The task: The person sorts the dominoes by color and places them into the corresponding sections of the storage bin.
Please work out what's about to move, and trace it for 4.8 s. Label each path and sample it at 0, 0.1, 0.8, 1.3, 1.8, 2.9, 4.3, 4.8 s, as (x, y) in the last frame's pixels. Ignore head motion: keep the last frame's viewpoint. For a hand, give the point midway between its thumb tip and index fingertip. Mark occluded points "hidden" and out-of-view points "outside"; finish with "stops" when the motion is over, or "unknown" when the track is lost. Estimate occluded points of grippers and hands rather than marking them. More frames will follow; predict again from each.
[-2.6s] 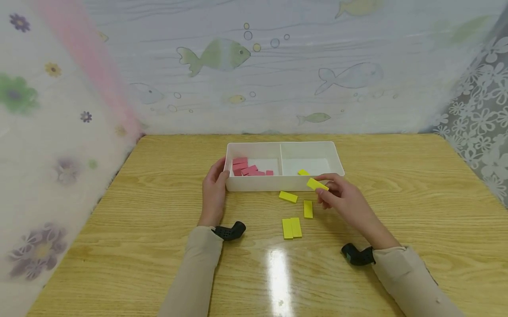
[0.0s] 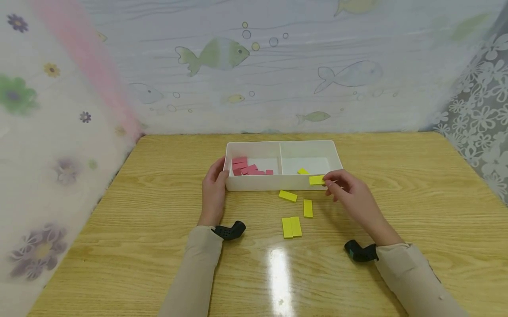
yellow domino: (317, 180) (318, 179) (334, 167) (334, 165) (332, 163) (308, 167) stops
right hand: (322, 181) (324, 180) (336, 171) (336, 171) (333, 171) (332, 174) (313, 198) (306, 208)

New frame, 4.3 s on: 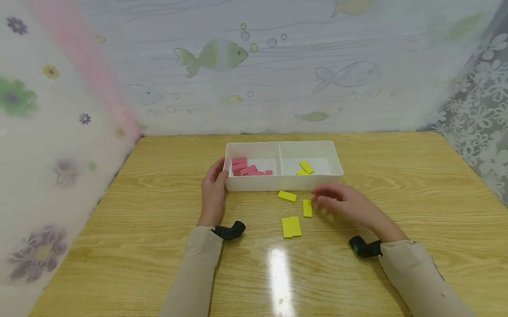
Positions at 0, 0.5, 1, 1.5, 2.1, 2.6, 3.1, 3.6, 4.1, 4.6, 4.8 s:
yellow domino: (307, 208) (305, 208) (304, 208) (303, 215) (305, 216) (307, 214) (306, 217) (305, 218) (306, 213) (308, 207) (310, 202)
right hand: (312, 198) (305, 208) (305, 203) (302, 212) (301, 217) (299, 213) (298, 212) (300, 212) (303, 209) (304, 202) (307, 199)

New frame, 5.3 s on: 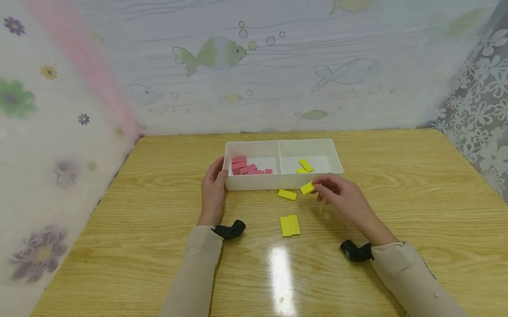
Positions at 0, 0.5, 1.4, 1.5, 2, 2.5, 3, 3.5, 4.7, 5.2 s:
yellow domino: (309, 188) (311, 178) (319, 167) (319, 167) (321, 166) (321, 167) (319, 167) (318, 167) hidden hidden
right hand: (312, 186) (315, 179) (323, 172) (323, 171) (324, 171) (324, 172) (323, 173) (323, 175) (316, 177) (318, 178)

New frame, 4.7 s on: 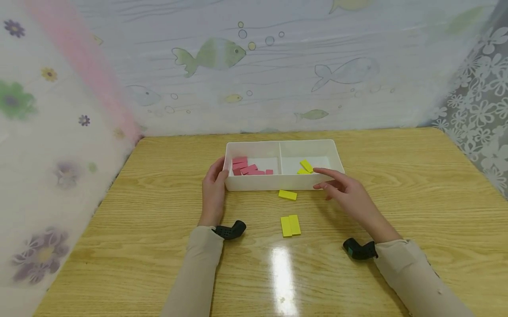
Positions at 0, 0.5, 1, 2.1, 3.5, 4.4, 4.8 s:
right hand: (316, 177) (318, 178) (321, 176) (302, 204) (293, 218) (292, 223) (292, 226)

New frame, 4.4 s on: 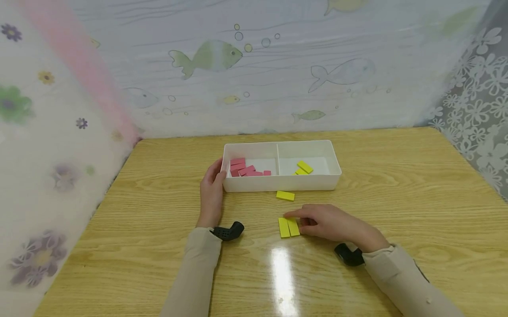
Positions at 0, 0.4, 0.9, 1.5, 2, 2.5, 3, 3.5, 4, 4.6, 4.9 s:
yellow domino: (294, 227) (294, 228) (294, 228) (293, 225) (294, 224) (297, 224) (300, 222) (302, 216) (300, 213) stops
yellow domino: (284, 227) (284, 228) (284, 229) (282, 227) (280, 227) (279, 242) stops
right hand: (290, 223) (290, 227) (289, 228) (289, 226) (288, 226) (291, 228) (293, 228) (293, 221) (293, 210) (297, 208) (298, 210)

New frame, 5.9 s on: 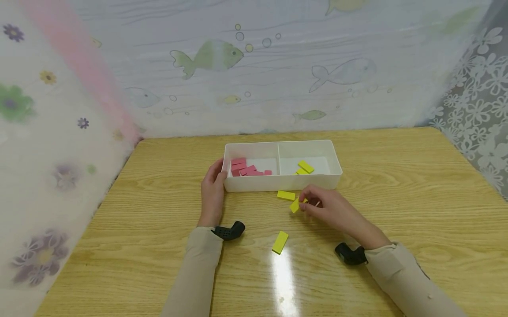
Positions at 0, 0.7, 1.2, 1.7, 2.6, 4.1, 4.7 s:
yellow domino: (298, 204) (299, 200) (302, 197) (309, 184) (323, 167) (325, 166) (318, 166)
right hand: (297, 205) (298, 202) (302, 198) (312, 185) (323, 172) stops

